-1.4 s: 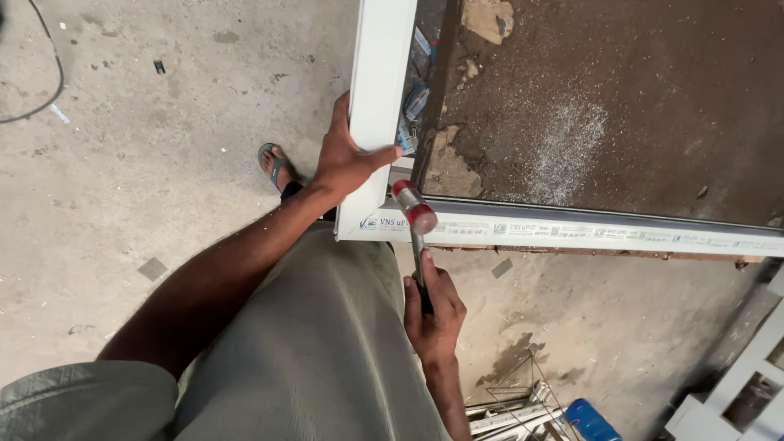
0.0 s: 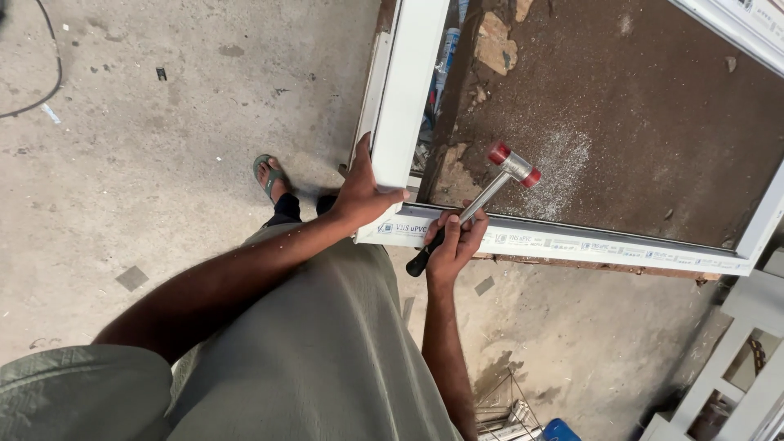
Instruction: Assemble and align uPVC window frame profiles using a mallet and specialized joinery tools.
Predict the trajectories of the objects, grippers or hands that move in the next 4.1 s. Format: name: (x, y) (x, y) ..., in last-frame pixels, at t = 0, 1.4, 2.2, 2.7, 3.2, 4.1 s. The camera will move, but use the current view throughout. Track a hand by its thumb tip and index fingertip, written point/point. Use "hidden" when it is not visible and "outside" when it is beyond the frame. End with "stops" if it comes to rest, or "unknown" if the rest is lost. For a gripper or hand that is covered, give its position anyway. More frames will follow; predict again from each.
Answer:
red-tipped mallet with black grip: (475, 206) (465, 219) (446, 271) (459, 277) (565, 271) (606, 215)
large white uPVC window frame: (496, 236) (512, 250) (511, 252) (508, 254) (510, 248) (522, 246)
left hand: (406, 196)/(372, 128) (402, 202)/(364, 139) (413, 179)/(372, 127) (412, 176)/(384, 127) (402, 204)/(393, 157) (414, 178)/(389, 138)
right hand: (456, 216)/(463, 203) (456, 229)/(457, 205) (446, 287)/(449, 242) (458, 288)/(465, 246) (540, 281)/(576, 268) (577, 230)/(607, 215)

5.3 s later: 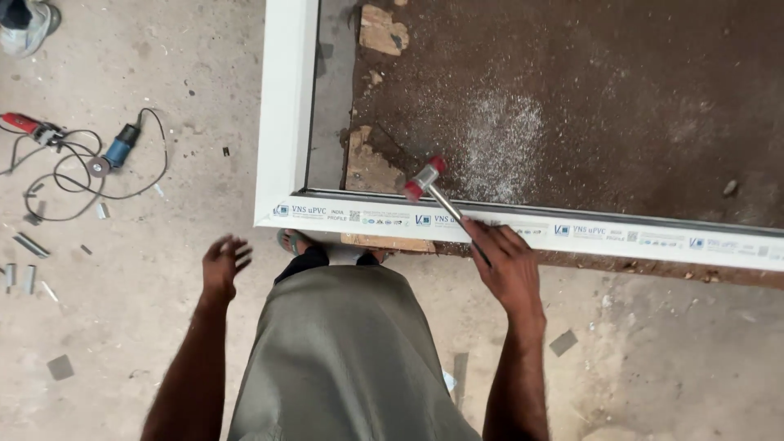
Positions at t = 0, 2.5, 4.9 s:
red-tipped mallet with black grip: (456, 217) outside hidden
left hand: (231, 243)/(232, 235) (161, 149)/(156, 144) outside
right hand: (474, 246)/(470, 217) outside outside

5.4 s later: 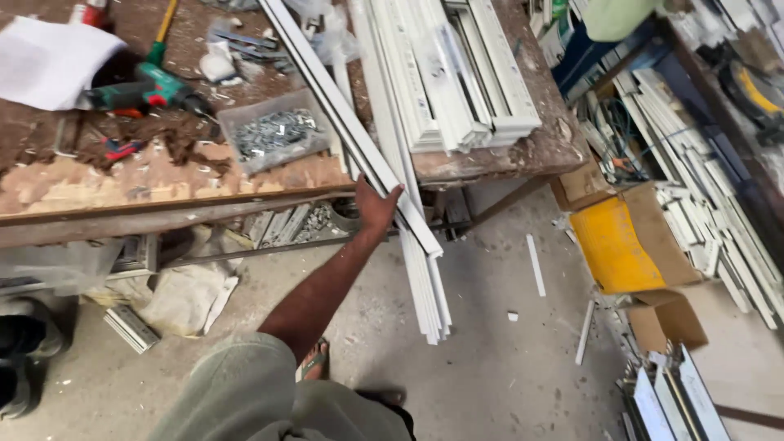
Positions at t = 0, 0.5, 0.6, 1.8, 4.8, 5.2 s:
bunch of long white uPVC strips: (331, 98) (344, 93) (338, 91) (369, 139) (333, 152) (327, 162)
left hand: (400, 186)/(361, 171) (404, 189)/(360, 170) (402, 187)/(356, 170) (430, 267)/(422, 258) (355, 303)/(409, 276) (366, 311)/(407, 284)

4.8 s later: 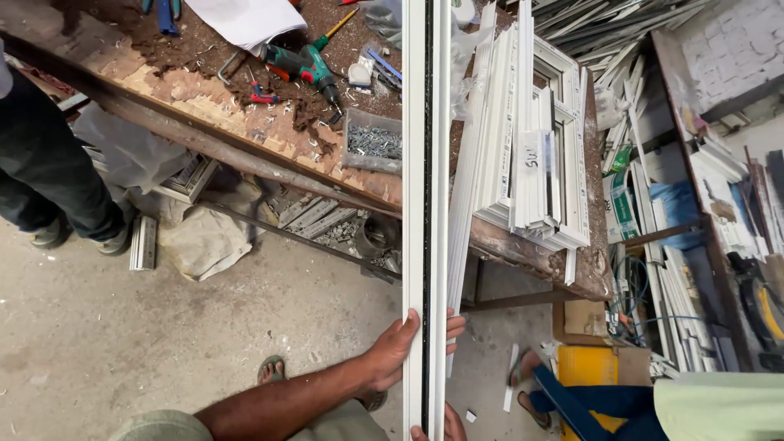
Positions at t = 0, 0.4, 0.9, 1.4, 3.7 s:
bunch of long white uPVC strips: (425, 184) (433, 188) (447, 187) (480, 219) (487, 318)
left hand: (410, 308)/(450, 312) (414, 320)/(443, 319) (459, 366)/(458, 349) (500, 369)/(493, 358) outside

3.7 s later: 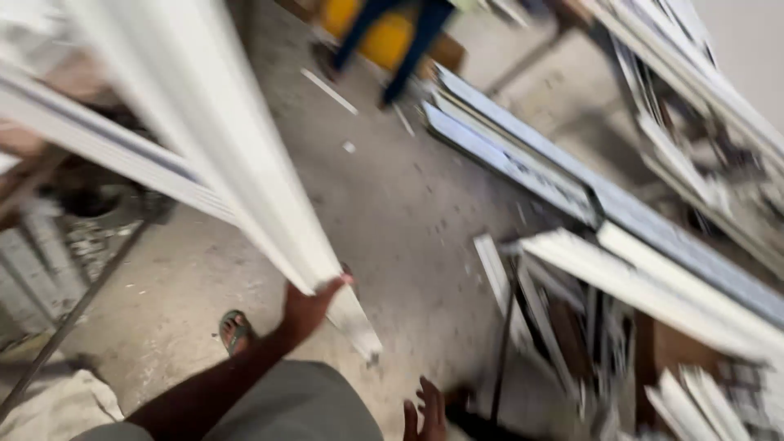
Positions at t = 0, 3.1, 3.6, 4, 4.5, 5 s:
bunch of long white uPVC strips: (233, 159) outside outside outside outside outside
left hand: (348, 282)/(341, 273) outside outside outside outside outside

